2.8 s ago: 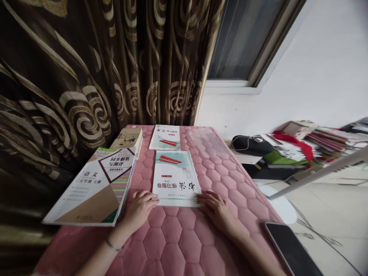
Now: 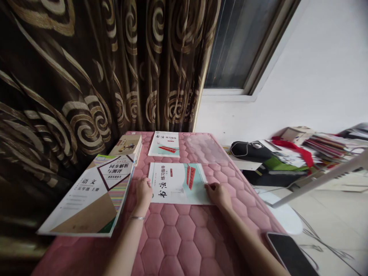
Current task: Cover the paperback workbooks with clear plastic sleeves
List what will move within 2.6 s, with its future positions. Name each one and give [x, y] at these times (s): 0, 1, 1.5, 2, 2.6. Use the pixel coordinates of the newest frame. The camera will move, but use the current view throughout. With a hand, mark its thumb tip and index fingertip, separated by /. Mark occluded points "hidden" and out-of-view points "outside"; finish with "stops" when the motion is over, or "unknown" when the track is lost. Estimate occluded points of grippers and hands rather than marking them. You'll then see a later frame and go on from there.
left hand: [147, 184]/[151, 182] [172, 202]/[173, 207] [145, 202]/[155, 203] [170, 203]/[173, 204] [151, 201]/[159, 200]
right hand: [207, 184]/[208, 188] [184, 203]/[183, 206] [215, 204]/[207, 205] [186, 204]/[183, 202] [203, 203]/[199, 205]

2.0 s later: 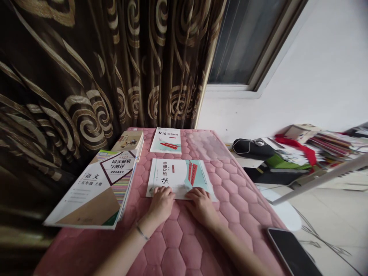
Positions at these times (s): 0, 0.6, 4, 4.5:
white and teal calligraphy workbook: [181, 178] [181, 178] [178, 187] [179, 188]
left hand: [171, 199]/[174, 200] [153, 196]/[161, 196] [156, 178]/[153, 177] [156, 177]/[154, 180]
right hand: [188, 200]/[185, 198] [205, 199]/[200, 200] [198, 183]/[196, 191] [198, 180]/[196, 188]

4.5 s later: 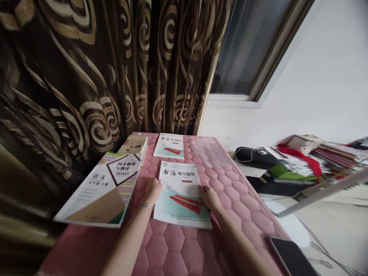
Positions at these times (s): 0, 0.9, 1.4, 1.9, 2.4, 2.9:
white and teal calligraphy workbook: [181, 192] [109, 190] [109, 192] [110, 190] stops
left hand: [159, 180]/[157, 183] [92, 172]/[90, 178] [89, 176]/[89, 177] stops
right hand: [200, 185]/[198, 193] [133, 173]/[138, 186] [132, 179]/[132, 188] [133, 178]/[133, 187] [133, 179]/[133, 187] [131, 184]/[133, 183]

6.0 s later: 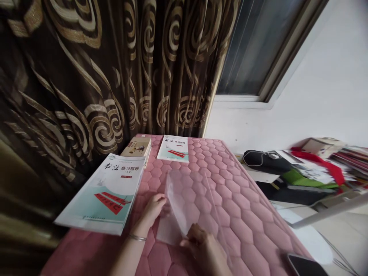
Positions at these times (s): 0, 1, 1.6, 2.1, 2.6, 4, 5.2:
white and teal calligraphy workbook: [174, 149] [174, 149] [174, 149] [174, 149] [174, 148] [220, 205] [224, 210]
clear plastic sleeve: [190, 211] [194, 216] [196, 201] [193, 198] [186, 192] [190, 205] [192, 207]
left hand: [167, 197]/[169, 199] [138, 200]/[142, 186] [176, 208]/[177, 193] [177, 208]/[177, 192] [181, 210]/[177, 193] [177, 207]/[176, 193] [198, 249]/[201, 221]
right hand: [186, 241]/[188, 249] [256, 249]/[254, 250] [214, 214]/[216, 200] unknown

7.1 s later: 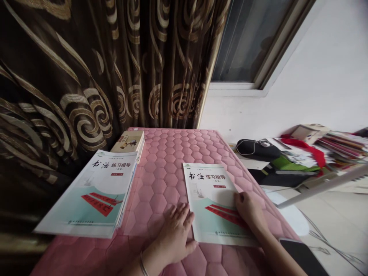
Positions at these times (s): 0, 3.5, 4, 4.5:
white and teal calligraphy workbook: [216, 201] [214, 214] hidden hidden
right hand: [236, 193]/[236, 200] [238, 207]/[245, 219] unknown

